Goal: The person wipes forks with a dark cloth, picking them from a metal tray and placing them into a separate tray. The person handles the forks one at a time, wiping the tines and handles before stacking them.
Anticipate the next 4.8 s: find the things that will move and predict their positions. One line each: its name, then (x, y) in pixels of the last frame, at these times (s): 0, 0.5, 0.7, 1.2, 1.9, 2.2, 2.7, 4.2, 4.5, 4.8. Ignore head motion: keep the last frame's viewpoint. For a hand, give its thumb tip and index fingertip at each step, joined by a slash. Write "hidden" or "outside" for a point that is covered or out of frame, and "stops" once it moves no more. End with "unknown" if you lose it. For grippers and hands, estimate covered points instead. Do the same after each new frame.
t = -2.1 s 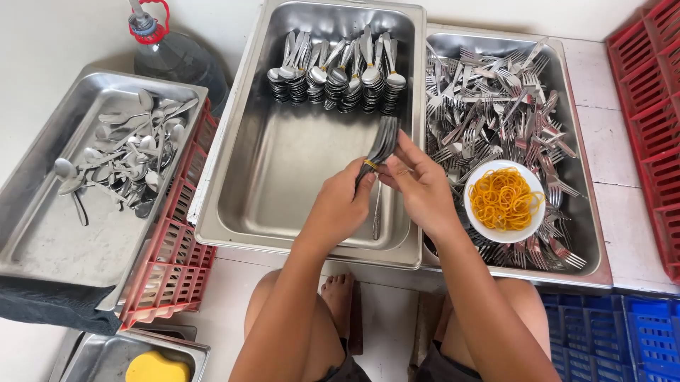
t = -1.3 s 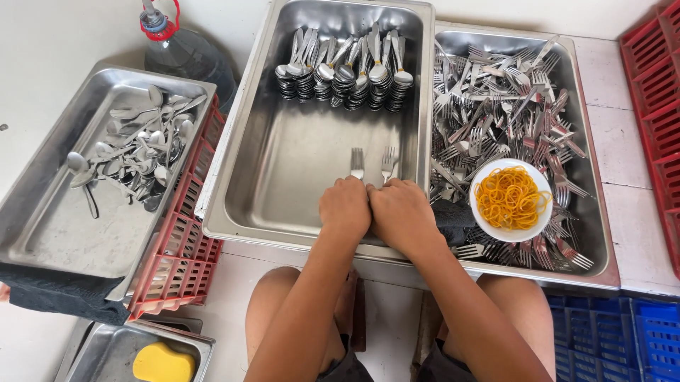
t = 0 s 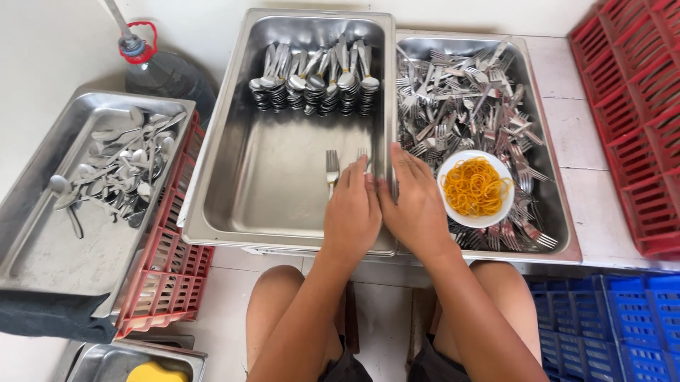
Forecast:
dark cloth: (391, 191) (471, 209) (484, 216) (500, 210) (539, 217) (562, 221) (553, 213) (560, 233) (572, 214) (522, 199)
left hand: (368, 179)/(364, 158) (436, 200)/(441, 172) (446, 198)/(447, 171) (458, 182)/(455, 171) (477, 206)/(477, 185) (537, 246)/(512, 205) (500, 209)/(495, 197) (494, 195)/(481, 200) (505, 210)/(505, 196) (453, 172)/(454, 170)
right hand: (383, 180)/(392, 146) (437, 211)/(439, 181) (436, 219)/(438, 188) (473, 195)/(469, 187) (509, 187)/(513, 175) (519, 179)/(513, 175) (501, 199)/(504, 175) (525, 198)/(521, 196) (550, 182)/(514, 178) (517, 198)/(528, 166)

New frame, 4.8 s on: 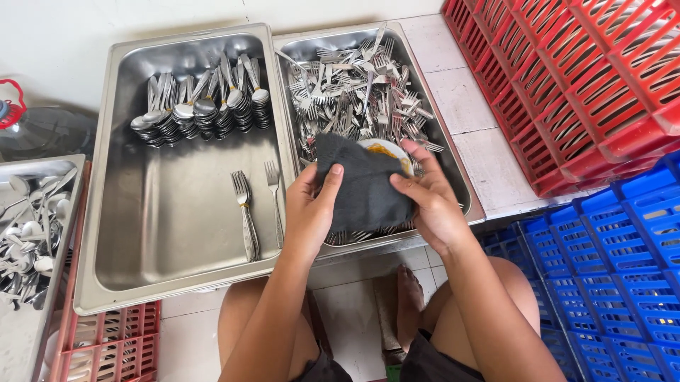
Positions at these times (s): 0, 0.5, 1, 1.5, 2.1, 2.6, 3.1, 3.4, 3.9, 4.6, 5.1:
dark cloth: (361, 189) (378, 185) (387, 203) (401, 208) (410, 211) (423, 209) (409, 200) (417, 204) (423, 205) (401, 183) (363, 219)
steel fork: hidden hidden hidden hidden hidden hidden hidden hidden (383, 208) (352, 214) (352, 238)
left hand: (336, 169)/(340, 165) (363, 183)/(353, 157) (376, 195)/(374, 192) (383, 184)/(378, 168) (399, 184)/(400, 187) (374, 209)/(372, 213) (365, 203)/(368, 202) (383, 219)/(376, 222) (375, 226)/(365, 232) (316, 177)/(317, 184) (329, 179)/(328, 190)
right hand: (397, 180)/(404, 146) (396, 181)/(402, 153) (409, 199)/(397, 180) (403, 196)/(399, 191) (397, 201)/(406, 203) (415, 189)/(424, 191) (401, 177)/(409, 183) (410, 185)/(417, 190) (413, 195)/(417, 192) (399, 184)/(404, 176) (372, 205)/(352, 204)

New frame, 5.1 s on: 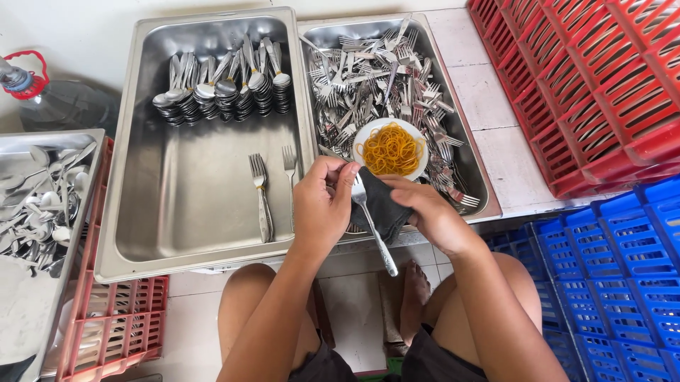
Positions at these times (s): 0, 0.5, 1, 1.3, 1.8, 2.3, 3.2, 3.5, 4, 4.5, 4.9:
dark cloth: (382, 205) (379, 205) (395, 166) (387, 166) (389, 169) (396, 169) (398, 154) (394, 149) (392, 144) (393, 147) (403, 148)
steel fork: (372, 223) (382, 220) (403, 181) (389, 175) (392, 181) (396, 183) (397, 174) (394, 170) stops
left hand: (352, 162)/(350, 174) (371, 168)/(367, 177) (390, 186)/(402, 207) (386, 192)/(394, 205) (387, 199)/(398, 204) (390, 202)/(404, 212) (390, 191)/(403, 203) (385, 188)/(399, 198) (382, 183)/(399, 187) (382, 185)/(400, 190) (384, 186)/(403, 194)
right hand: (393, 191)/(372, 190) (374, 196)/(370, 188) (414, 155)/(404, 170) (388, 176)/(392, 166) (403, 160)/(399, 164) (410, 152)/(407, 169) (408, 154)/(411, 146) (405, 142)/(403, 140) (401, 138)/(401, 141) (402, 141)/(401, 136) (424, 128)/(412, 144)

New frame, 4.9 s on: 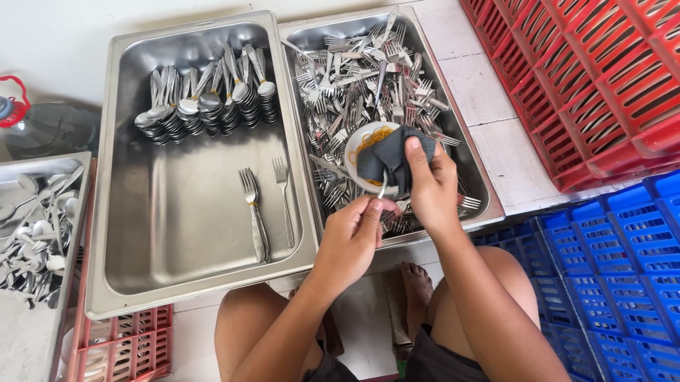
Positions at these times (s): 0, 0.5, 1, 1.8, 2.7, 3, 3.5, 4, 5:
dark cloth: (393, 159) (368, 166) (381, 167) (367, 180) (347, 235) (355, 226) (346, 245) (382, 177) (383, 180)
steel fork: (386, 180) (368, 180) (374, 181) (373, 182) (346, 218) (354, 202) (324, 188) (343, 191) (368, 199)
left hand: (375, 202)/(396, 208) (359, 197)/(375, 203) (365, 199)/(377, 205) (344, 209)/(360, 209) (316, 177)/(339, 167) (334, 176)/(363, 168) (317, 172)/(325, 168) (343, 183)/(353, 186) (363, 200)/(373, 205)
right hand: (413, 136)/(402, 154) (390, 160)/(378, 151) (391, 158)/(386, 151) (381, 163)/(370, 166) (352, 214)/(336, 220) (364, 206)/(354, 209) (342, 221)/(346, 237) (400, 159)/(379, 161) (384, 165)/(381, 171)

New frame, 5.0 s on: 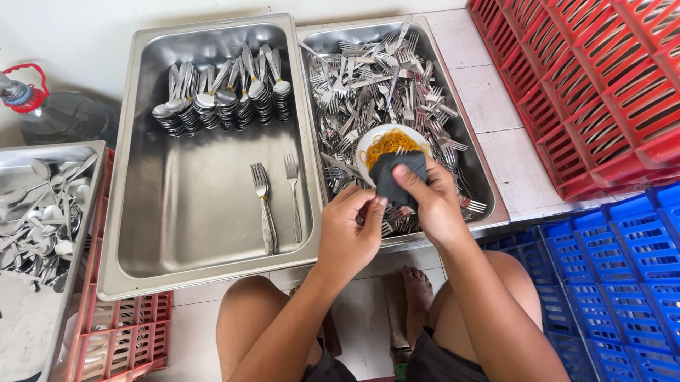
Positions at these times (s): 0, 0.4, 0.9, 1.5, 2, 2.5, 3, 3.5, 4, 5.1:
dark cloth: (396, 177) (404, 176) (399, 170) (377, 172) (341, 165) (340, 161) (369, 150) (408, 169) (451, 169) (383, 205)
steel fork: (381, 194) (360, 188) (382, 206) (352, 205) (276, 177) (280, 194) (270, 186) (297, 215) stops
steel fork: hidden hidden hidden hidden hidden hidden hidden hidden (408, 198) (383, 224)
left hand: (377, 196)/(386, 201) (356, 181)/(368, 183) (386, 202)/(388, 205) (360, 189)/(366, 192) (286, 169)/(291, 171) (290, 203)/(286, 203) (293, 192)/(289, 184) (369, 195)/(357, 166) (399, 220)/(385, 218) (361, 180)/(356, 191)
right hand: (398, 163)/(395, 169) (423, 160)/(407, 154) (406, 152)/(401, 163) (393, 151)/(381, 156) (359, 150)/(348, 149) (372, 155)/(366, 148) (393, 155)/(380, 135) (433, 173)/(422, 156) (473, 175)/(463, 153) (394, 203)/(381, 193)

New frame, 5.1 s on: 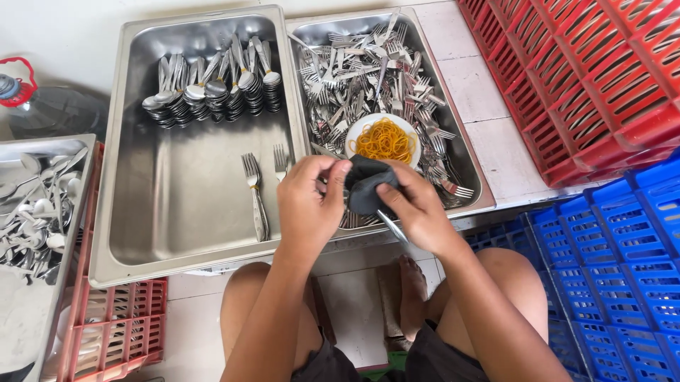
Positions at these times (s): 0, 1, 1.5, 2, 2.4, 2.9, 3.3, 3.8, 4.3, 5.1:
dark cloth: (369, 186) (356, 229) (371, 215) (355, 256) (385, 179) (390, 179) (392, 179) (396, 179) (387, 186) (391, 172)
steel fork: (369, 204) (350, 213) (368, 181) (323, 187) (374, 182) (381, 187) (384, 185) (385, 194) (373, 198) (375, 191)
left hand: (346, 160)/(341, 171) (318, 154)/(315, 164) (354, 163)/(359, 163) (315, 160)/(326, 162) (370, 193)/(377, 194) (377, 201)/(386, 204) (375, 201)/(381, 209) (381, 209)/(386, 215) (370, 211)/(378, 217) (373, 198)/(377, 206)
right hand: (379, 184)/(367, 174) (356, 212)/(349, 226) (378, 194)/(369, 212) (357, 232)/(353, 253) (397, 168)/(385, 185) (397, 167)/(394, 179) (392, 172)/(397, 174) (397, 172)/(400, 173) (390, 180)/(390, 176) (400, 159)/(398, 166)

